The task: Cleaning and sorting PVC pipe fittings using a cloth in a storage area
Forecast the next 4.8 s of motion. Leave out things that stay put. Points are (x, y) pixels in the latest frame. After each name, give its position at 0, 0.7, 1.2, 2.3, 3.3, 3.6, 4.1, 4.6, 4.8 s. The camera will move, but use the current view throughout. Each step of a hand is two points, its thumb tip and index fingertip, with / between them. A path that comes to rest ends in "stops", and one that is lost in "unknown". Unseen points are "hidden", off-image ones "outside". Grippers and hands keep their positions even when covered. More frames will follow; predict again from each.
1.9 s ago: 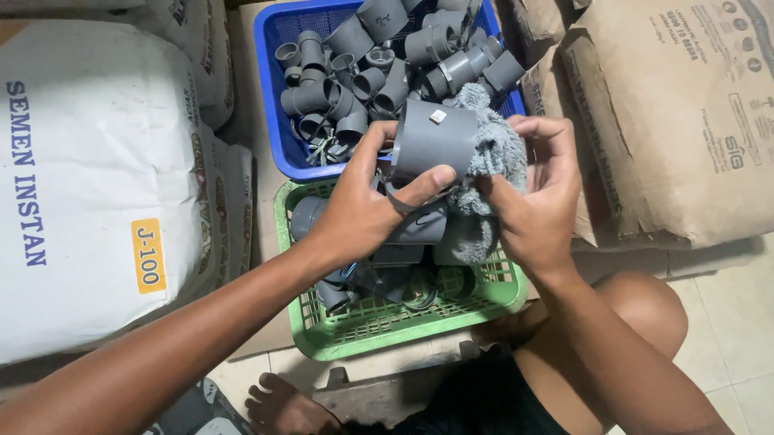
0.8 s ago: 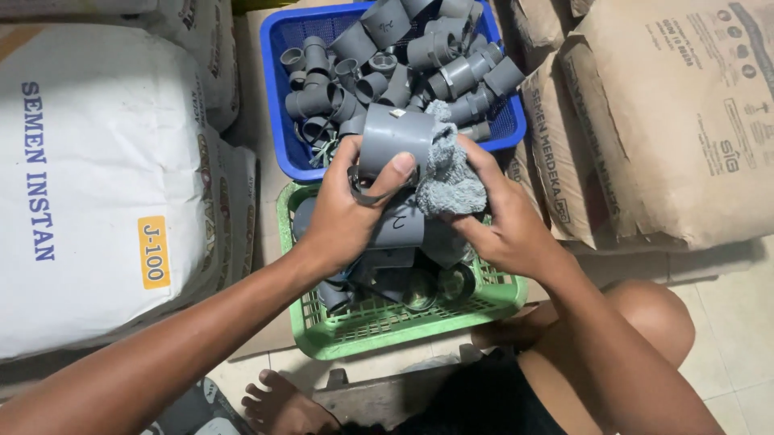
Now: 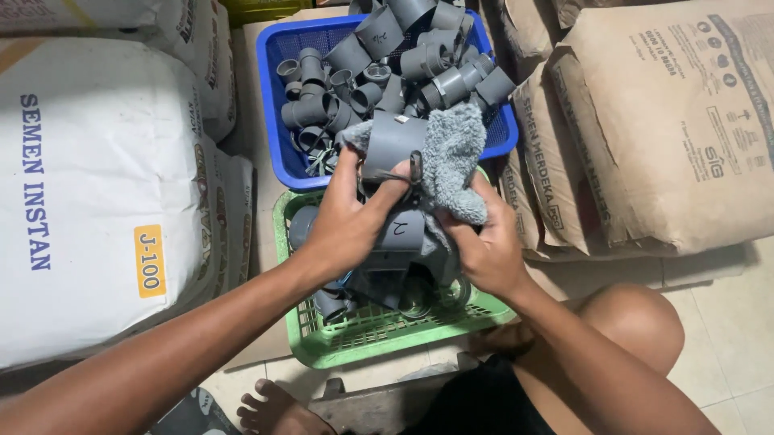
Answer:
tied bundle of gray PVC couplings: (397, 190) (408, 202) (421, 210) (398, 183) (422, 149) (430, 170) (421, 181) (415, 169) (411, 157)
gray-blue cleaning cloth: (451, 163) (453, 174) (487, 175) (440, 162) (505, 203) (510, 183) (495, 174) (495, 182) (421, 191)
left hand: (417, 166)/(394, 141) (414, 228)/(392, 153) (425, 227)/(418, 160) (421, 206)/(387, 134) (430, 101)/(433, 139) (428, 180)/(423, 168) (443, 213)/(416, 166) (414, 173)/(410, 155) (387, 149)/(415, 162)
right hand: (431, 213)/(430, 181) (400, 229)/(433, 173) (434, 207)/(455, 147) (437, 238)/(440, 158) (430, 224)/(430, 205) (449, 153)/(439, 155) (522, 158)/(474, 146) (457, 221)/(463, 184) (413, 229)/(404, 157)

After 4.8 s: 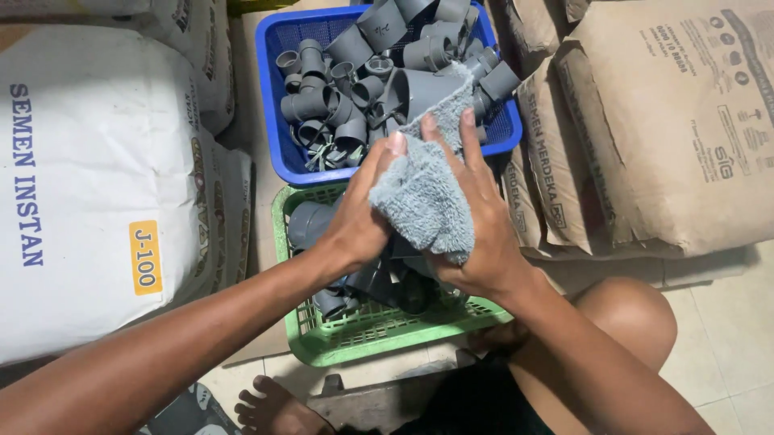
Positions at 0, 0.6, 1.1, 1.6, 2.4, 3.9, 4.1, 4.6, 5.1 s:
tied bundle of gray PVC couplings: (417, 151) (354, 144) (419, 131) (452, 146) (413, 160) (382, 165) (391, 167) (387, 191) (346, 183)
gray-blue cleaning cloth: (427, 187) (479, 176) (463, 189) (506, 162) (529, 168) (443, 133) (451, 132) (466, 140) (483, 151)
left hand: (392, 143)/(420, 156) (313, 86)/(364, 108) (373, 48)/(444, 89) (438, 95)/(470, 109) (424, 118)/(409, 127) (410, 175)/(378, 134) (413, 177)/(384, 144) (395, 156)/(374, 153) (347, 134)/(325, 153)
right hand: (417, 226)/(410, 151) (519, 181)/(489, 169) (422, 250)/(462, 128) (452, 211)/(458, 158) (614, 111)/(557, 94) (412, 214)/(411, 200) (419, 194)/(411, 174) (462, 198)/(459, 167) (501, 196)/(481, 187)

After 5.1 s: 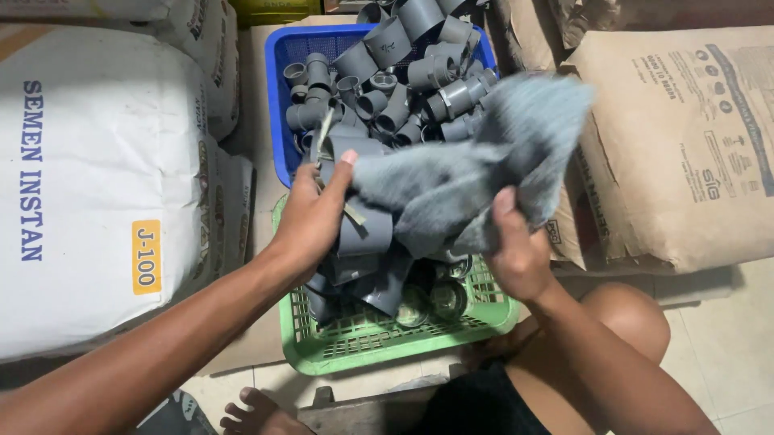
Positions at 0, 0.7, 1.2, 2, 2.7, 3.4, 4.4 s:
tied bundle of gray PVC couplings: (357, 199) (344, 138) (402, 193) (424, 191) (422, 218) (391, 192) (456, 177)
gray-blue cleaning cloth: (484, 175) (391, 215) (463, 205) (464, 188) (383, 233) (360, 198) (414, 123)
left hand: (363, 154)/(337, 170) (352, 151)/(336, 156) (412, 179)/(384, 173) (434, 177)/(412, 171) (389, 196)/(391, 215) (369, 174)/(366, 185) (412, 108)/(429, 101)
right hand: (500, 217)/(481, 209) (396, 277)/(390, 268) (443, 185)/(395, 184) (456, 212)/(413, 190) (437, 194)/(411, 191) (412, 198)/(408, 186) (462, 176)/(448, 151)

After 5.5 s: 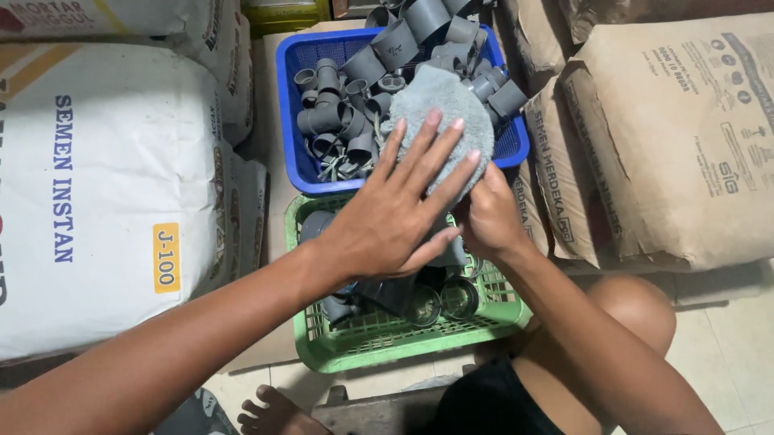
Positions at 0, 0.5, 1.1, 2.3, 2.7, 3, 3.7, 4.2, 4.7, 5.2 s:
tied bundle of gray PVC couplings: (457, 205) (440, 185) (430, 163) (455, 196) (417, 217) (426, 219) (446, 159) (440, 161) (446, 145) (430, 198)
gray-blue cleaning cloth: (441, 127) (415, 161) (391, 117) (463, 127) (422, 150) (416, 140) (381, 106) (364, 138) (342, 87) (485, 159)
left hand: (458, 223)/(471, 147) (410, 179)/(411, 139) (350, 69)/(347, 64) (424, 147)/(441, 106) (420, 157)/(377, 160) (376, 123)/(369, 136) (340, 94)/(362, 79) (388, 142)/(386, 151) (336, 118)/(346, 133) (442, 208)/(432, 121)
right hand: (458, 172)/(441, 149) (451, 181)/(429, 172) (461, 188)/(442, 149) (473, 181)/(454, 174) (423, 220)/(422, 215) (422, 215)/(417, 211) (503, 183)/(466, 136) (516, 163)/(485, 143) (491, 140)/(472, 126) (454, 172)/(450, 154)

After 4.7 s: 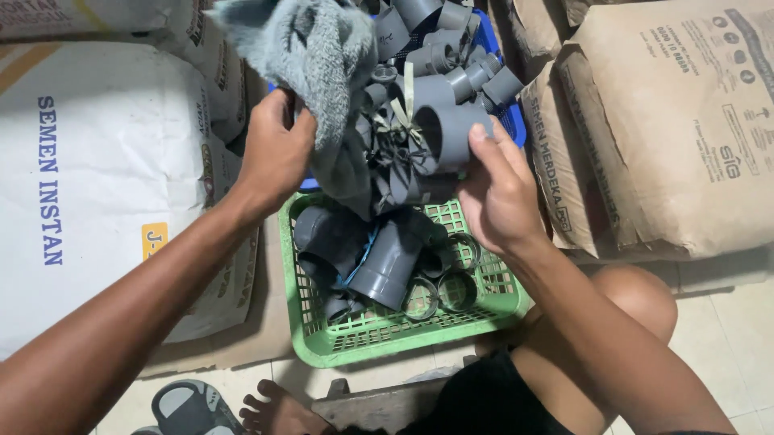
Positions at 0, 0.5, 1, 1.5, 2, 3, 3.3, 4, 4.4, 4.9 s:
tied bundle of gray PVC couplings: (429, 135) (415, 191) (394, 203) (418, 184) (445, 151) (478, 135) (443, 148) (428, 193) (425, 212) (415, 149)
gray-blue cleaning cloth: (321, 79) (471, 148) (403, 147) (360, 124) (334, 115) (365, 255) (352, 176) (433, 102) (408, 113) (334, 86)
left hand: (317, 111)/(328, 126) (429, 201)/(415, 111) (397, 177)/(380, 112) (339, 101)/(351, 126) (288, 52)/(316, 75) (407, 200)/(408, 207) (347, 144)/(367, 152) (394, 105)/(426, 110) (409, 192)/(405, 131) (363, 100)/(355, 128)
right hand: (476, 129)/(455, 115) (439, 163)/(435, 145) (403, 228)/(408, 195) (387, 248)/(398, 174) (451, 189)/(468, 112) (542, 113)/(545, 114) (487, 151)/(496, 95) (425, 213)/(425, 168) (416, 218)/(419, 174) (444, 175)/(449, 118)

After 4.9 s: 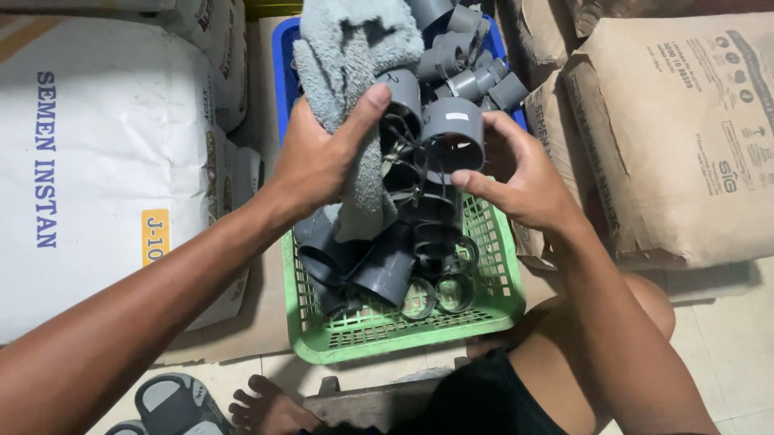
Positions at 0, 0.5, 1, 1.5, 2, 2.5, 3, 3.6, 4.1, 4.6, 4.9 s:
tied bundle of gray PVC couplings: (429, 151) (481, 160) (473, 158) (504, 152) (441, 195) (437, 197) (537, 156) (547, 185) (488, 157) (482, 147) (463, 164)
gray-blue cleaning cloth: (357, 85) (370, 85) (414, 152) (442, 113) (412, 130) (393, 139) (508, 103) (561, 76) (512, 73) (534, 60) (533, 97)
left hand: (386, 100)/(374, 128) (380, 86)/(386, 123) (426, 136)/(455, 151) (432, 149)/(438, 193) (400, 90)/(428, 101) (438, 122)/(403, 157) (596, 45)/(523, 80) (567, 189)/(540, 102) (495, 221)/(474, 90) (508, 191)/(484, 71) (511, 179)/(482, 96)
right hand: (457, 179)/(465, 123) (491, 161)/(500, 102) (467, 153)/(479, 108) (523, 145)/(521, 104) (428, 233)/(440, 146) (435, 217)/(439, 158) (573, 139)/(562, 95) (588, 128)/(585, 102) (502, 146)/(522, 106) (544, 145)/(559, 65) (517, 177)/(550, 97)

